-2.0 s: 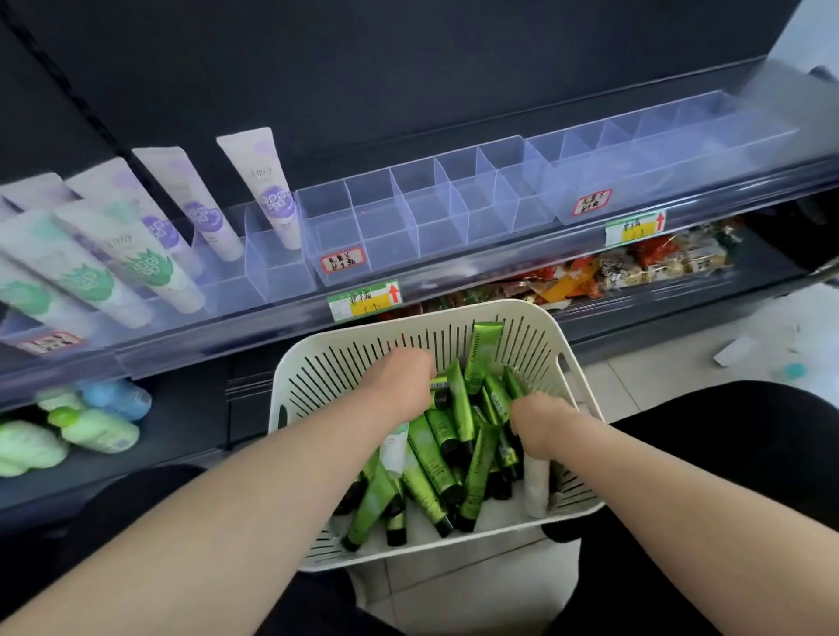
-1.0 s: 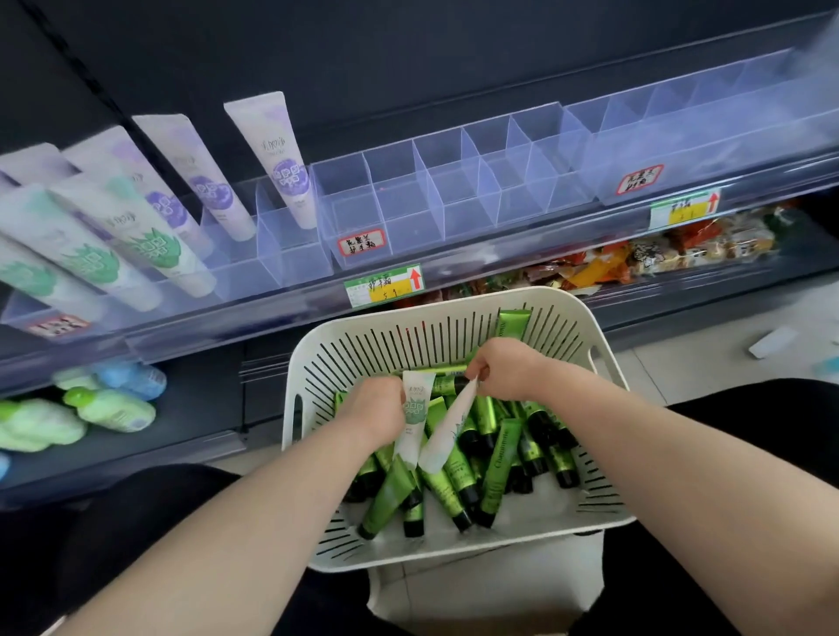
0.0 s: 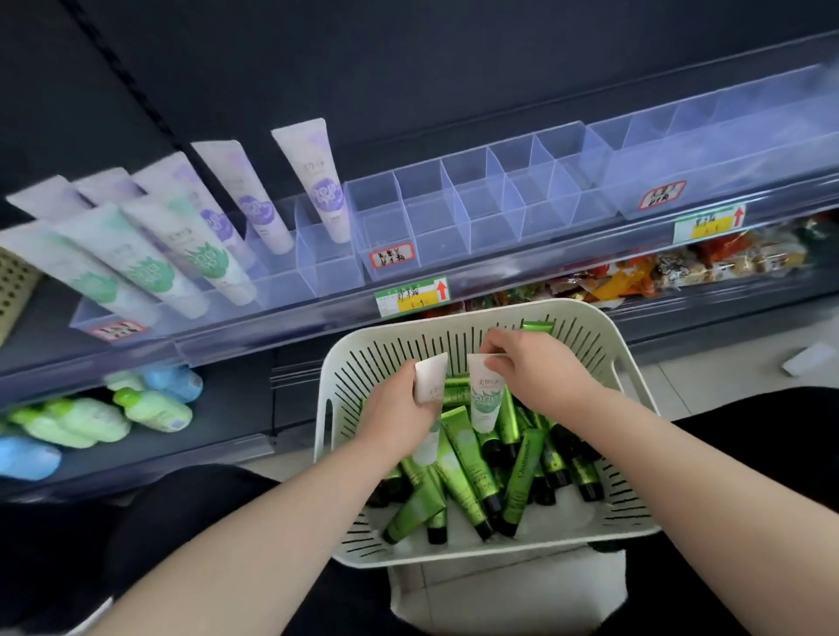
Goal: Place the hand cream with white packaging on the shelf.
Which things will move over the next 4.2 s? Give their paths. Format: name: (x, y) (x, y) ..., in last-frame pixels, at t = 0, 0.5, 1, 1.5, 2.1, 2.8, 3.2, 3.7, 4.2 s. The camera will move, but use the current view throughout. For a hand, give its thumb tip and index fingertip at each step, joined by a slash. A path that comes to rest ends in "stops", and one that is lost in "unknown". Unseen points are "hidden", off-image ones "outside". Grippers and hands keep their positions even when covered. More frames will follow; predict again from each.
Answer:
white hand cream tube with green leaf print: (427, 409) (285, 283) (227, 200) (239, 223) (231, 225) (200, 221) stops
white hand cream tube with green leaf print: (485, 392) (376, 290) (279, 193) (291, 212) (283, 210) (266, 207) stops
clear divided organizer with white and lilac tubes: (223, 281) (223, 281) (223, 281) (223, 281) (223, 281) (205, 283) (210, 280) (212, 276) (207, 271)
left hand: (440, 397)/(430, 382) (268, 232)/(268, 217) (208, 133)/(211, 133) (180, 175)/(210, 167) (180, 163)/(206, 130) (262, 317)/(247, 264) (252, 337)/(247, 277) (247, 337)/(241, 281) (227, 331)/(220, 280)
right hand: (488, 354)/(486, 355) (383, 216)/(370, 216) (287, 124)/(282, 125) (301, 168)/(285, 142) (294, 159)/(272, 120) (359, 286)/(327, 252) (359, 296)/(329, 242) (351, 290)/(324, 243) (318, 283)/(293, 242)

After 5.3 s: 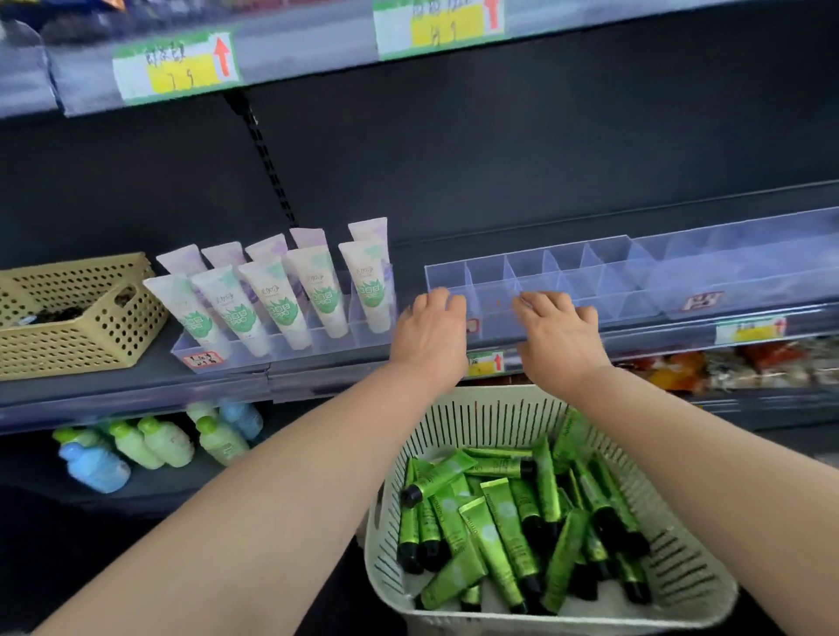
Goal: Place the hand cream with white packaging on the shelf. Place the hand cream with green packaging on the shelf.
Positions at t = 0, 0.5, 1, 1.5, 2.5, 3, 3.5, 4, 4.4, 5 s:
clear divided organizer tray: (537, 288) (544, 286) (518, 292) (515, 288) (523, 298) stops
green hand cream tube with black cap: hidden hidden hidden (522, 523) (522, 523) (522, 528) (520, 547) (532, 410) (587, 257) (599, 220)
green hand cream tube with black cap: (570, 439) (570, 439) (570, 439) (570, 439) (573, 434) (551, 446) (567, 468) (593, 398) (645, 276) (637, 227)
left hand: (443, 343)/(456, 297) (491, 344)/(514, 302) (468, 341)/(469, 311) (487, 340)/(484, 305) (496, 457)/(510, 452) (476, 485)/(483, 484) (522, 517)/(505, 496) (520, 368)/(523, 365) (541, 223)/(558, 219) (586, 185)/(605, 184)
right hand: (525, 341)/(516, 291) (585, 338)/(583, 282) (565, 329)/(561, 282) (559, 334)/(549, 284) (590, 432)/(594, 423) (554, 429)/(549, 410) (569, 436)/(559, 423) (607, 363)/(599, 349) (681, 231)/(668, 220) (672, 180)/(660, 173)

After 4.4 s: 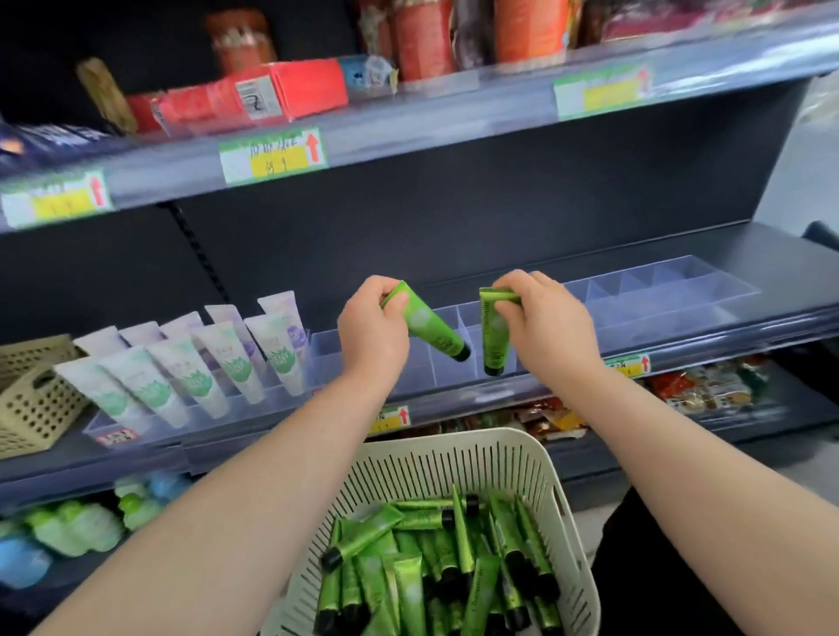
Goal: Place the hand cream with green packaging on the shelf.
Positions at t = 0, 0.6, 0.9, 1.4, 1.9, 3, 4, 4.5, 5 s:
green hand cream tube with black cap: (427, 323) (470, 280) (472, 287) (464, 286) stops
green hand cream tube with black cap: (496, 330) (501, 284) (502, 284) (488, 287) (485, 299) stops
green hand cream tube with black cap: (363, 535) (363, 535) (363, 535) (363, 535) (363, 535) (386, 520) (393, 523) (402, 518) (430, 414)
green hand cream tube with black cap: (463, 535) (463, 535) (463, 535) (463, 535) (463, 535) (466, 531) (465, 532) (464, 509) (479, 416)
left hand: (395, 295)/(406, 291) (456, 253)/(473, 252) (457, 269)/(480, 261) (445, 270)/(451, 256) (442, 277)/(449, 259) (387, 498)/(393, 488) (371, 538)/(374, 514) (409, 504)/(397, 498) (429, 385)/(425, 381)
right hand: (503, 296)/(495, 287) (512, 249)/(504, 243) (512, 251)/(503, 241) (492, 252)/(482, 246) (493, 268)/(484, 251) (485, 507)/(459, 492) (445, 489)/(443, 478) (452, 479)/(447, 472) (477, 388)/(472, 379)

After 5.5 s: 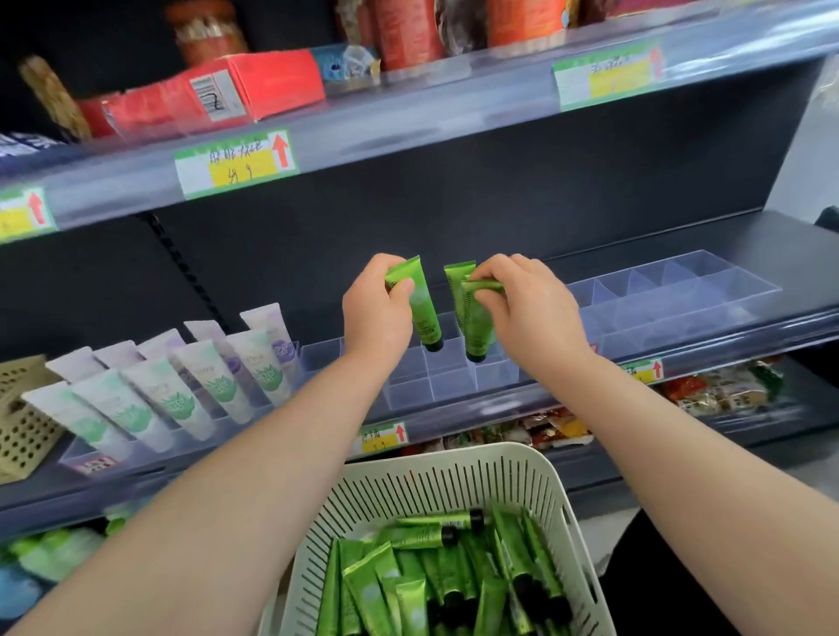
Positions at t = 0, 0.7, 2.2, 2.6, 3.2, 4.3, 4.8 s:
green hand cream tube with black cap: (478, 321) (462, 305) (445, 310) stops
green hand cream tube with black cap: (413, 610) (413, 610) (413, 610) (413, 610) outside (393, 499) (359, 324)
green hand cream tube with black cap: (490, 607) (490, 607) (490, 607) outside (476, 595) (460, 496) (433, 332)
left hand: (404, 280)/(409, 268) (412, 287)/(424, 274) (393, 356)/(406, 339) (402, 513)/(416, 501) (388, 555)/(401, 544) (374, 468)/(380, 461) (329, 298)/(340, 293)
right hand: (482, 285)/(476, 275) (465, 274)/(461, 266) (457, 361)/(437, 343) (501, 561)/(470, 543) (466, 543)/(470, 545) (459, 464)/(448, 458) (438, 290)/(428, 285)

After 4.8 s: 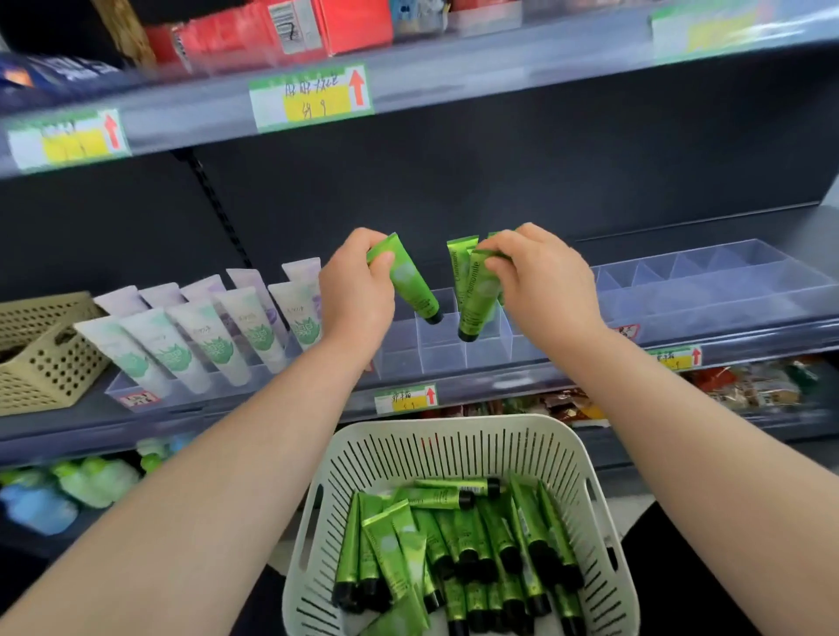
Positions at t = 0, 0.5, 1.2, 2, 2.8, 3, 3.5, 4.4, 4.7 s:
green hand cream tube with black cap: (409, 279) (427, 271) (419, 275) stops
green hand cream tube with black cap: (480, 295) (483, 267) (433, 256) (423, 284) (424, 302) stops
green hand cream tube with black cap: (389, 557) (389, 557) (389, 557) (389, 557) (389, 557) (389, 557) (389, 557) (399, 589) (404, 533)
green hand cream tube with black cap: (397, 619) (397, 619) (397, 619) (397, 619) (397, 619) (397, 619) (405, 609) (456, 536) (460, 503)
left hand: (380, 251)/(391, 247) (416, 242)/(425, 240) (394, 252)/(398, 239) (387, 292)/(400, 273) (384, 487)/(393, 473) (376, 501)/(389, 481) (367, 497)/(380, 480) (400, 526)/(393, 527) (395, 481)/(404, 478)
right hand: (494, 250)/(481, 245) (489, 242)/(476, 239) (448, 223)/(436, 219) (445, 253)/(428, 240) (471, 493)/(448, 483) (439, 536)/(441, 539) (418, 577)/(428, 576) (453, 488)/(452, 489) (456, 458)/(455, 460)

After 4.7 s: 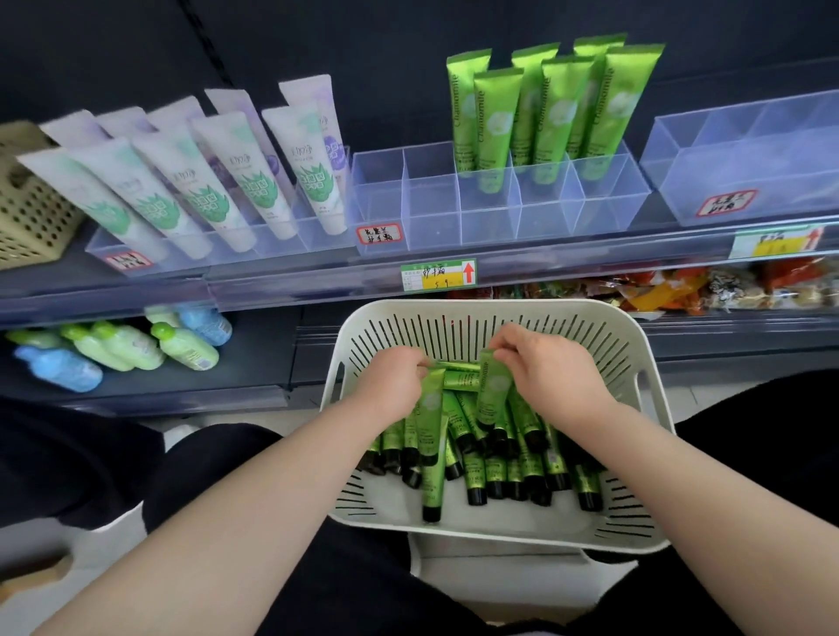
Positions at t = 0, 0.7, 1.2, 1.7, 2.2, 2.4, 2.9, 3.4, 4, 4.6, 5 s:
green hand cream tube with black cap: (430, 414) (411, 119) (421, 115) (421, 129) (416, 121) stops
green hand cream tube with black cap: (493, 389) (523, 129) (515, 134) (496, 130) (435, 83) (436, 108) (433, 129) stops
green hand cream tube with black cap: hidden (425, 401) (425, 401) (425, 401) (425, 401) (425, 401) (425, 401) (425, 401) (426, 395) (438, 437) (446, 464)
green hand cream tube with black cap: (434, 475) (434, 475) (434, 475) (434, 475) (434, 475) (434, 475) (434, 475) (434, 475) (434, 462) (479, 432) (484, 416)
left hand: (421, 364)/(429, 361) (351, 40)/(386, 45) (393, 34)/(415, 38) (390, 56)/(408, 36) (366, 88)/(392, 61) (367, 99)/(391, 66) (369, 114)/(390, 85) (432, 252)/(449, 233) (395, 370)/(407, 350) (405, 389)/(416, 377) (419, 398)/(428, 401)
right hand: (496, 344)/(493, 346) (572, 2)/(556, 22) (539, 37)/(529, 49) (517, 29)/(508, 42) outside (449, 26)/(434, 27) (451, 64)/(426, 52) (524, 259)/(512, 247) (448, 414)/(438, 396) (470, 390)/(469, 392) (480, 375)/(477, 374)

